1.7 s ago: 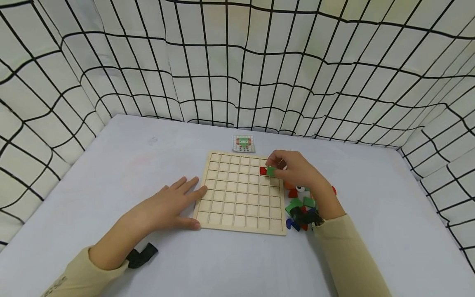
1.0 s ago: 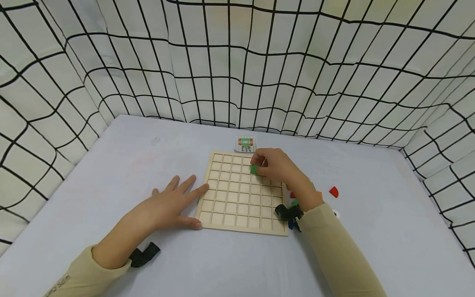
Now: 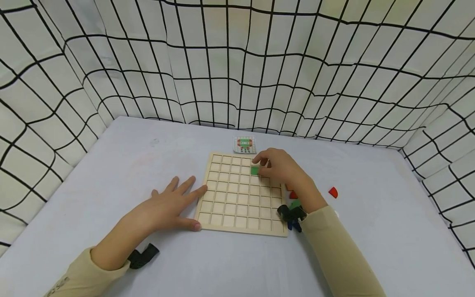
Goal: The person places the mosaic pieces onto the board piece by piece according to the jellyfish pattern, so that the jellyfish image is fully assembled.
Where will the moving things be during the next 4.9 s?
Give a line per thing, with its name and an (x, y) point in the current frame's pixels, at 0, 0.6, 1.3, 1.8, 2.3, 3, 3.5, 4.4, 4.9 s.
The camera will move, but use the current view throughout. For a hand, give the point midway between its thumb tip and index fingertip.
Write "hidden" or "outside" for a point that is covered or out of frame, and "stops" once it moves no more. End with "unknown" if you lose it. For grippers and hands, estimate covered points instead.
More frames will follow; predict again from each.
green square tile: hidden (289, 178) (288, 176) (287, 176) (263, 167) (245, 169) stops
right hand: (247, 166) (275, 168) (278, 177) (277, 175) (257, 168) (236, 167) (236, 168) (294, 178) (297, 187)

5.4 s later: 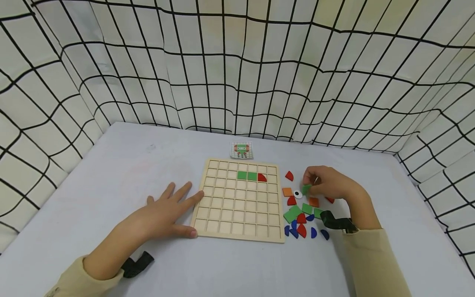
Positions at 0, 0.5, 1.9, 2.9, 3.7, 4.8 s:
green square tile: (307, 189) (296, 183) (233, 174) stops
right hand: (297, 189) (285, 181) (224, 173) (223, 173) (263, 159) (280, 177)

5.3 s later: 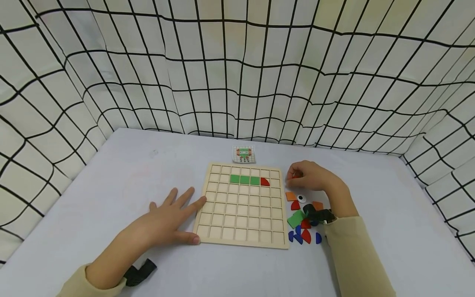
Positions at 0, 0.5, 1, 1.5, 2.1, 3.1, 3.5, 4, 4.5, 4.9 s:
red quarter-circle tile: (290, 180) (285, 181) (277, 177) (266, 178) (250, 177) (222, 179) stops
right hand: (279, 182) (274, 179) (268, 175) (256, 175) (240, 174) (214, 177) (213, 179) (233, 174) (277, 181) (289, 187)

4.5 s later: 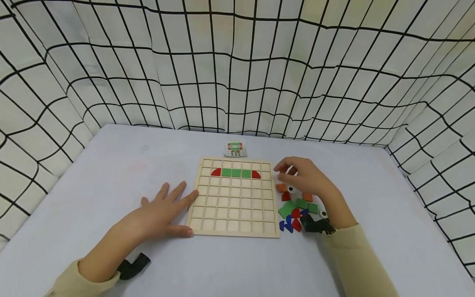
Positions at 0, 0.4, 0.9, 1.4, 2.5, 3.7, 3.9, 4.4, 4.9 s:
orange square tile: (281, 187) (281, 187) (281, 188) (281, 188) (266, 187) (255, 183) stops
right hand: (267, 174) (279, 179) (272, 186) (269, 189) (257, 185) (247, 193) (247, 194) (270, 178) (280, 187)

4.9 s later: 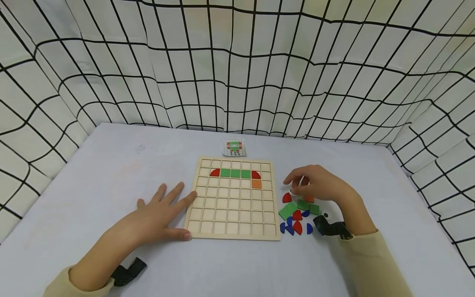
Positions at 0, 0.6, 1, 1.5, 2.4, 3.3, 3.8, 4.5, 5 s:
red quarter-circle tile: (287, 198) (285, 197) (276, 190) (261, 196) (256, 193) stops
green square tile: (290, 208) (290, 208) (290, 208) (290, 208) (290, 208) (290, 208) (286, 199) (283, 202) (268, 187)
right hand: (280, 188) (275, 198) (264, 192) (251, 195) (251, 197) (277, 202) (275, 203) (275, 200) (258, 184)

